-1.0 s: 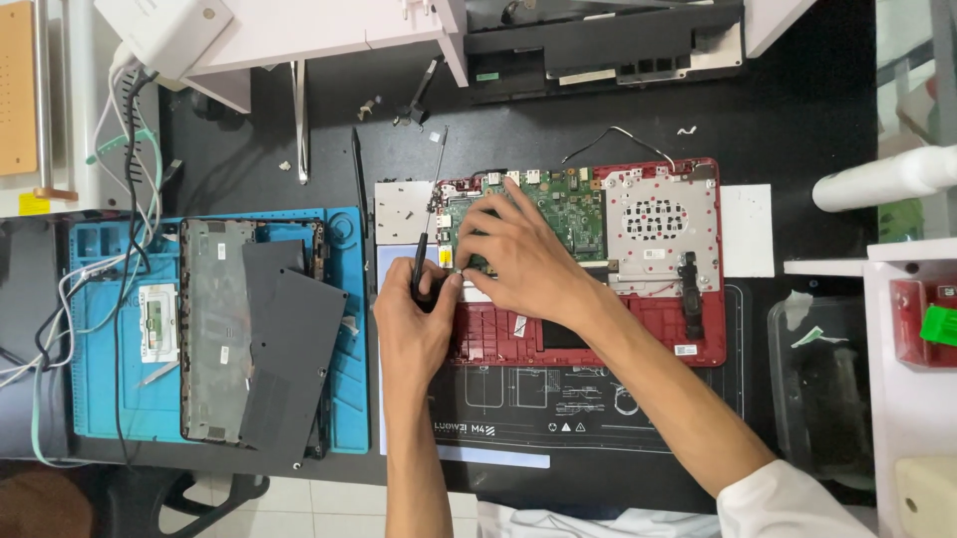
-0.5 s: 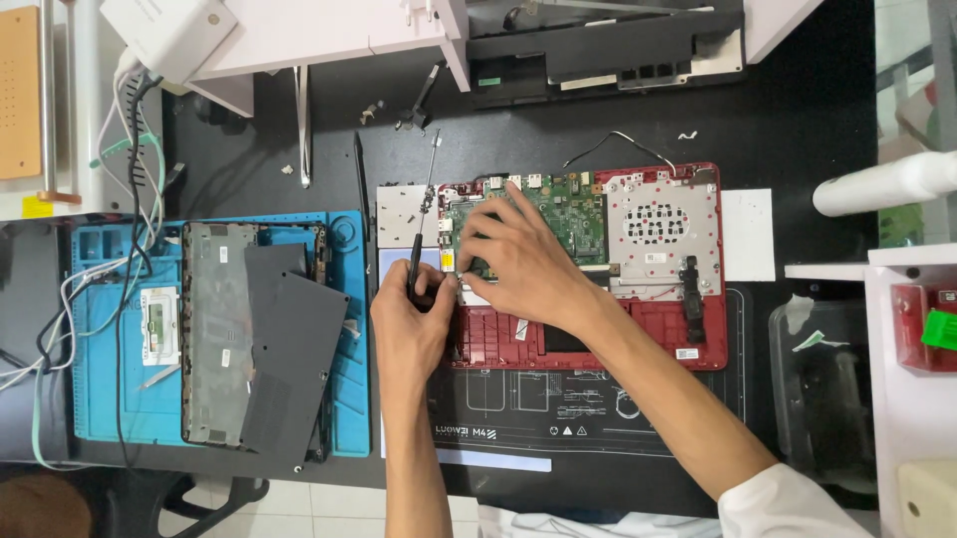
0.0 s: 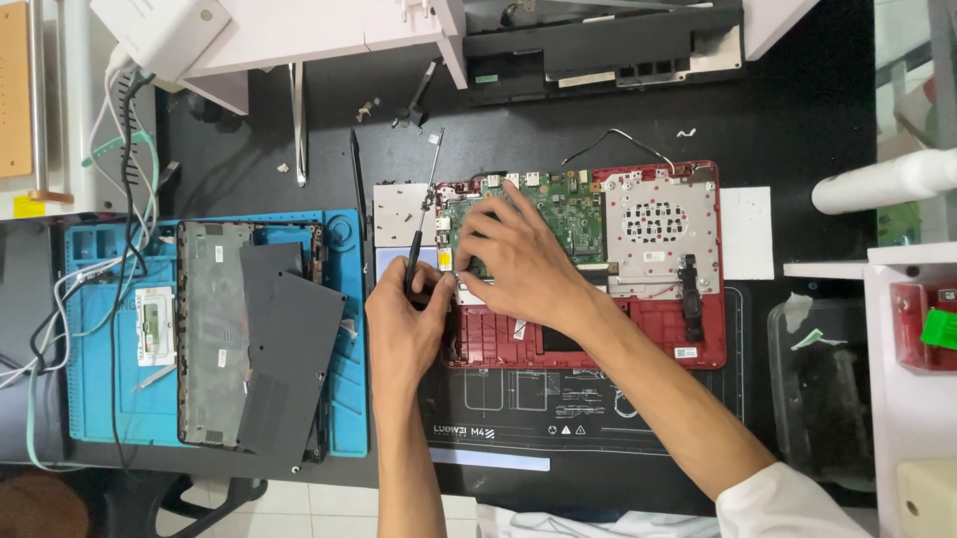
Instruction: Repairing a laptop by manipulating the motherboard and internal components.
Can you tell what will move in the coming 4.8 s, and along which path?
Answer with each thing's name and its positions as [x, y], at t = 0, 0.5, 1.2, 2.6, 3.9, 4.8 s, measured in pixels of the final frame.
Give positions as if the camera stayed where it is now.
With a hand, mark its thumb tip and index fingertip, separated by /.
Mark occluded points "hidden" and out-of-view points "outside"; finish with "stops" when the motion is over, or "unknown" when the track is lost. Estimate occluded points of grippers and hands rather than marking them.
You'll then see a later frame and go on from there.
black-handled screwdriver: [422, 220] [422, 222] [424, 217] [466, 236] [354, 209] [369, 198]
left hand: [450, 277]/[419, 292] [451, 279]/[425, 291] [399, 272]/[423, 284] [423, 268]/[417, 258] [332, 211]/[332, 199] [336, 209]/[362, 189]
right hand: [467, 279]/[474, 270] [466, 280]/[472, 271] [542, 266]/[531, 165] [562, 199]/[561, 174] [471, 279]/[453, 230] [471, 278]/[456, 229]

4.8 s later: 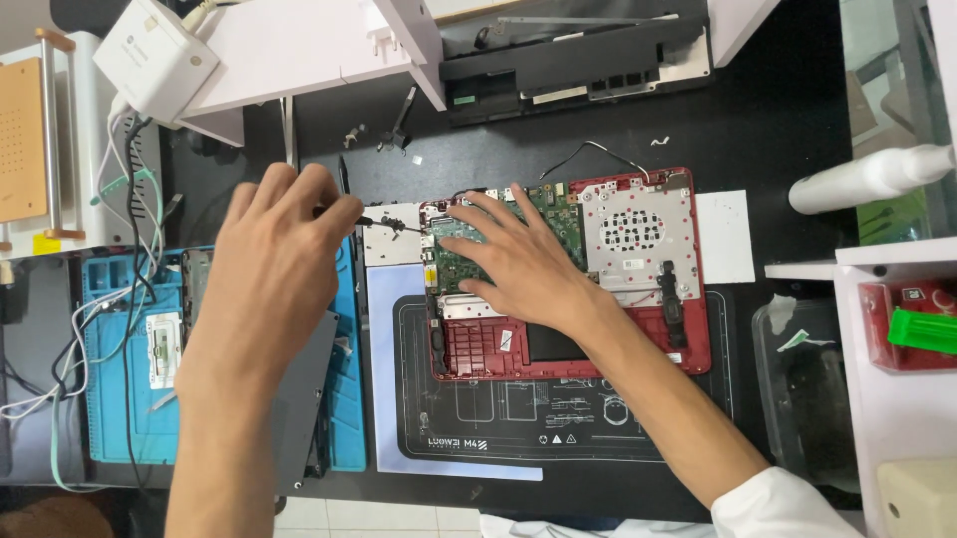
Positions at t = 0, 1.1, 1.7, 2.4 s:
left hand: [324, 232]/[349, 212] [357, 244]/[383, 206] [387, 240]/[363, 216] [358, 234]/[361, 221]

